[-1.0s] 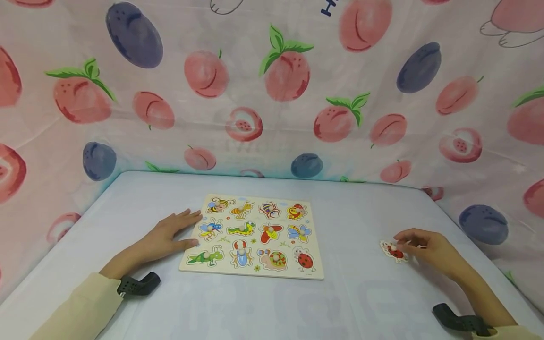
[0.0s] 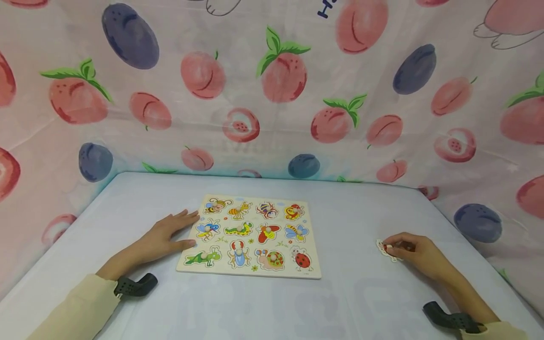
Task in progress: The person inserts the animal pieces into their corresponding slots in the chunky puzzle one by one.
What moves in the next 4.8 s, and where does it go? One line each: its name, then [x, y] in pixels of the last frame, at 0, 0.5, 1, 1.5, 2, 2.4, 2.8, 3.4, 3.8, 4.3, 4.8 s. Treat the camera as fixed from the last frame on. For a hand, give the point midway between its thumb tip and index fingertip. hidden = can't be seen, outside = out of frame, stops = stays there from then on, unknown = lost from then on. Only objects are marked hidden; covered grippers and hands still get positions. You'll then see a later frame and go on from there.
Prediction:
red ladybug puzzle piece: [389, 250] [389, 250] [389, 249] [388, 249] [388, 249] [385, 246] [380, 245] [360, 240] [347, 240] [337, 236] [328, 238]
right hand: [386, 246] [386, 246] [386, 247] [386, 247] [386, 245] [383, 242] [378, 242] [358, 238] [345, 237] [336, 234] [325, 235]

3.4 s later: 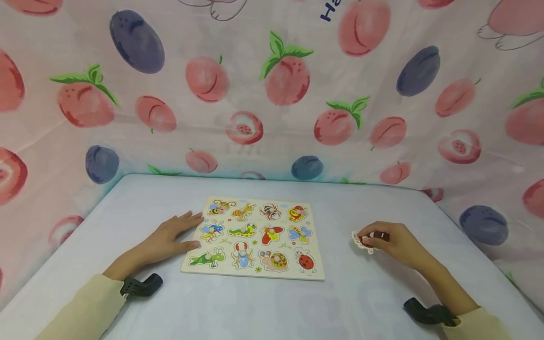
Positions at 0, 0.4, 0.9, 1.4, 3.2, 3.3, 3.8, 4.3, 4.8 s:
red ladybug puzzle piece: [364, 242] [351, 242] [341, 238] [331, 239] [307, 256] stops
right hand: [362, 239] [348, 239] [339, 236] [329, 236] [305, 252] [304, 253] [303, 255] stops

